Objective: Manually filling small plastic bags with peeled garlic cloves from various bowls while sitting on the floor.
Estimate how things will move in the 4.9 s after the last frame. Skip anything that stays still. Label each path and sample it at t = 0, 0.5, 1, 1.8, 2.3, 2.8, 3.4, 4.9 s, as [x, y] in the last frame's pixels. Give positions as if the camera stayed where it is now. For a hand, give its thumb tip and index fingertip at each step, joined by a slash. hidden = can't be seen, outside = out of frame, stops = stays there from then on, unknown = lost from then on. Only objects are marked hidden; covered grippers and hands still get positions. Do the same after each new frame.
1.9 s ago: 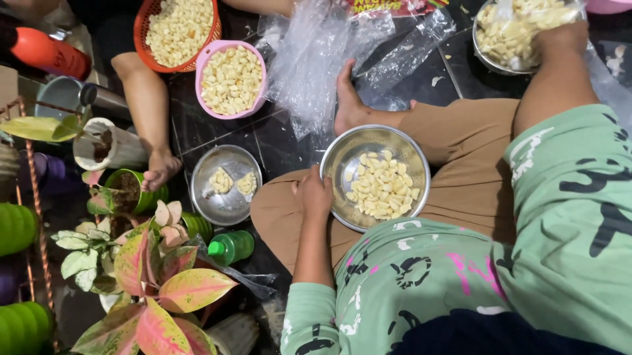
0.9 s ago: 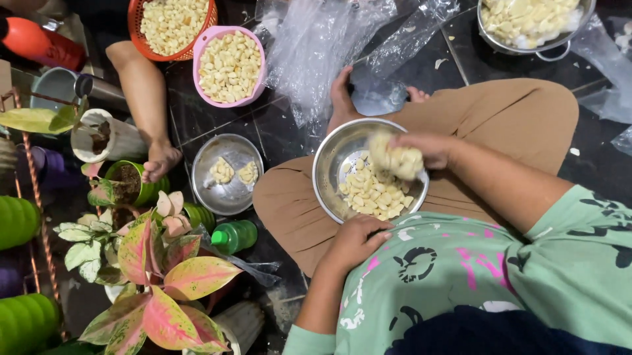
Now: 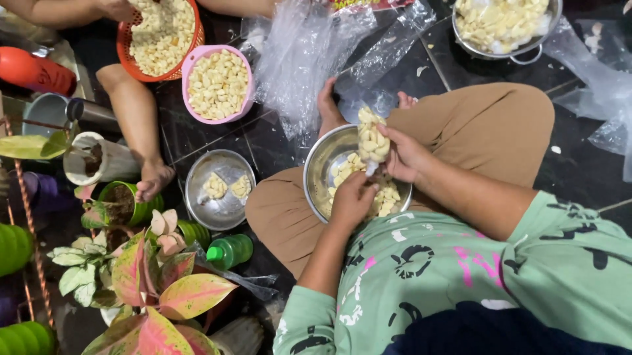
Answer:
small clear plastic garlic bag: [372, 140] [353, 155] [364, 187] [371, 196] [369, 196] [373, 199] [315, 195] [353, 197]
left hand: [381, 194]/[379, 186] [348, 179]/[342, 176] [361, 191]/[353, 183] [372, 195]/[366, 173] [379, 203]/[371, 184] [377, 208]/[372, 187] [317, 215]/[304, 185] [342, 202]/[339, 203]
right hand: [380, 124]/[367, 136] [371, 150]/[365, 155] [359, 187]/[361, 183] [367, 182]/[370, 184] [362, 184]/[362, 180] [361, 181]/[352, 181] [420, 95]/[412, 115] [366, 195]/[363, 196]

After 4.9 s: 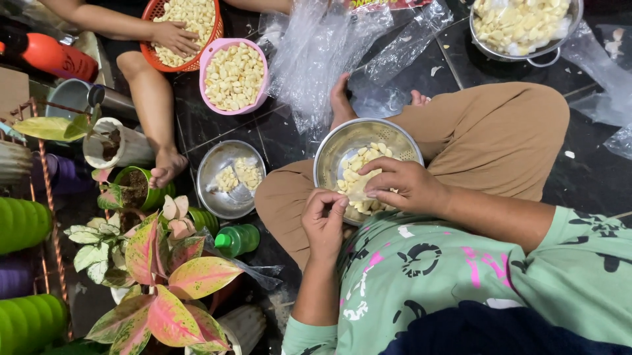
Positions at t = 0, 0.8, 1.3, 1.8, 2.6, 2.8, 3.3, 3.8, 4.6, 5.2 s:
small clear plastic garlic bag: [359, 193] [313, 29] [280, 45] [280, 45] [280, 45] [280, 45] [258, 60] hidden hidden hidden
left hand: [349, 198]/[346, 199] [293, 173]/[296, 173] [296, 173]/[296, 173] [297, 170]/[296, 171] [305, 168]/[306, 170] [301, 162]/[305, 169] [301, 161]/[303, 166] [298, 163]/[298, 165] [297, 166]/[296, 169] [295, 169]/[295, 174]
right hand: [373, 191]/[369, 192] outside [296, 82]/[289, 72] [459, 16]/outside [369, 68]/[365, 45] [302, 105]/[291, 92] [266, 87]/[260, 72] outside/[354, 3] [494, 24]/[491, 5] [500, 19]/[508, 9]

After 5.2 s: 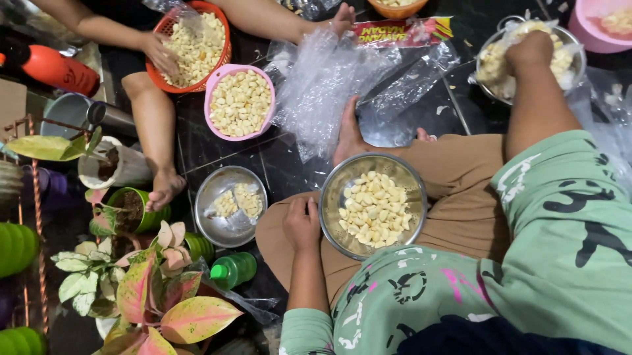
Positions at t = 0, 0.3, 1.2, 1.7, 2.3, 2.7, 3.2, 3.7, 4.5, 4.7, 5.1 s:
small clear plastic garlic bag: [506, 57] [413, 77] [387, 230] [377, 225] [381, 226] [399, 234] [313, 230] [364, 225] [366, 225] [363, 221] [371, 176]
left hand: [311, 202]/[310, 206] [310, 204]/[309, 205] [332, 231]/[328, 216] [394, 242]/[372, 213] [400, 246]/[381, 219] [406, 257]/[393, 228] [321, 241]/[287, 218] [374, 236]/[357, 206] [340, 223]/[334, 221] [332, 221]/[316, 202] [325, 194]/[320, 174]
right hand: [511, 61]/[519, 51] [442, 68]/[445, 54] [385, 241]/[380, 233] [381, 229]/[371, 203] [418, 186]/[394, 168] [413, 161]/[403, 157] [425, 155]/[427, 158] [378, 238]/[365, 204] [376, 207]/[374, 203] [371, 199]/[369, 199] [388, 156]/[384, 154]

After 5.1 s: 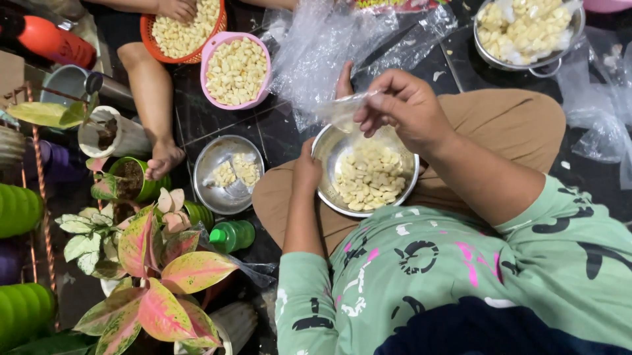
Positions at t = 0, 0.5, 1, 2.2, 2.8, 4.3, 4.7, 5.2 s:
perforated steel bowl of garlic: [364, 166] [372, 174] [370, 177] [371, 174] [372, 178] [373, 172] stops
small clear plastic garlic bag: [354, 120] [354, 91] [333, 48] hidden hidden hidden hidden hidden
small clear plastic garlic bag: hidden hidden hidden hidden [517, 49] [366, 194] [381, 198] [360, 183]
left hand: [316, 158]/[312, 139] [326, 168]/[325, 149] [327, 164]/[320, 149] [327, 162]/[319, 149] [330, 163]/[319, 151] [370, 196]/[355, 169] [386, 204]/[377, 179] [375, 196]/[342, 169]
right hand: [370, 98]/[366, 98] [395, 59]/[395, 59] [356, 47]/[358, 48] [503, 39]/[531, 29] [512, 36]/[558, 23] [358, 198]/[340, 179] [380, 126]/[380, 136] [361, 197]/[350, 168]

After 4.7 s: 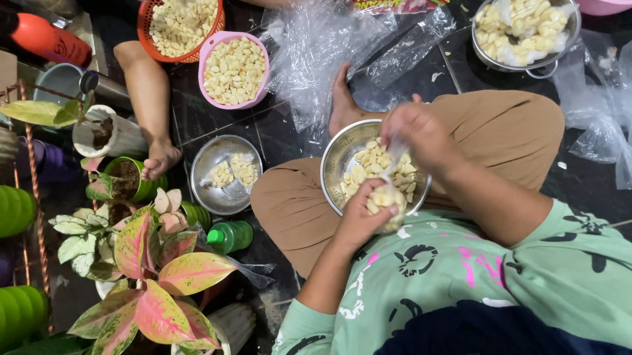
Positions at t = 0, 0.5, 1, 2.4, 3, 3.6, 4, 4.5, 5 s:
small clear plastic garlic bag: [387, 200] [366, 184] [377, 190] [361, 179] [369, 171] [356, 169] [386, 20] outside hidden
left hand: [392, 206]/[383, 181] [381, 197]/[348, 170] [384, 211]/[363, 181] [373, 188]/[354, 163] [357, 178]/[352, 175] [334, 178]/[322, 161] [388, 212]/[397, 190] [334, 175]/[324, 154] [321, 167]/[320, 141]
right hand: [389, 128]/[388, 138] [367, 199]/[356, 169] [425, 98]/[417, 91] [364, 189]/[356, 167] [376, 181]/[367, 151] [373, 149]/[365, 144] outside [359, 40]/[356, 33] [476, 11]/outside

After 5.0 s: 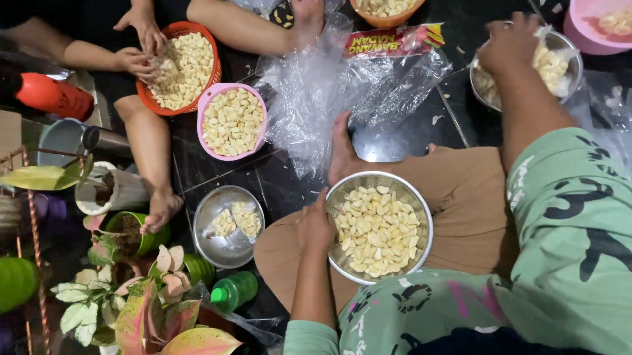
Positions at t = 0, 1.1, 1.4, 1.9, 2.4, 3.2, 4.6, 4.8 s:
small clear plastic garlic bag: hidden hidden hidden [544, 60] [545, 63] [545, 34] [378, 274] [382, 279]
left hand: [325, 216]/[322, 188] [373, 260]/[384, 235] [373, 265]/[373, 250] [393, 276]/[397, 259] [394, 286]/[394, 276] [343, 241]/[334, 214] [396, 277]/[378, 257] [381, 273]/[370, 250]
right hand: [475, 50]/[482, 27] [528, 64]/[546, 43] [566, 49]/[559, 44] [513, 75]/[518, 74] [517, 89]/[520, 78] [563, 41]/[573, 28] [384, 260]/[388, 258] [385, 267]/[387, 268]

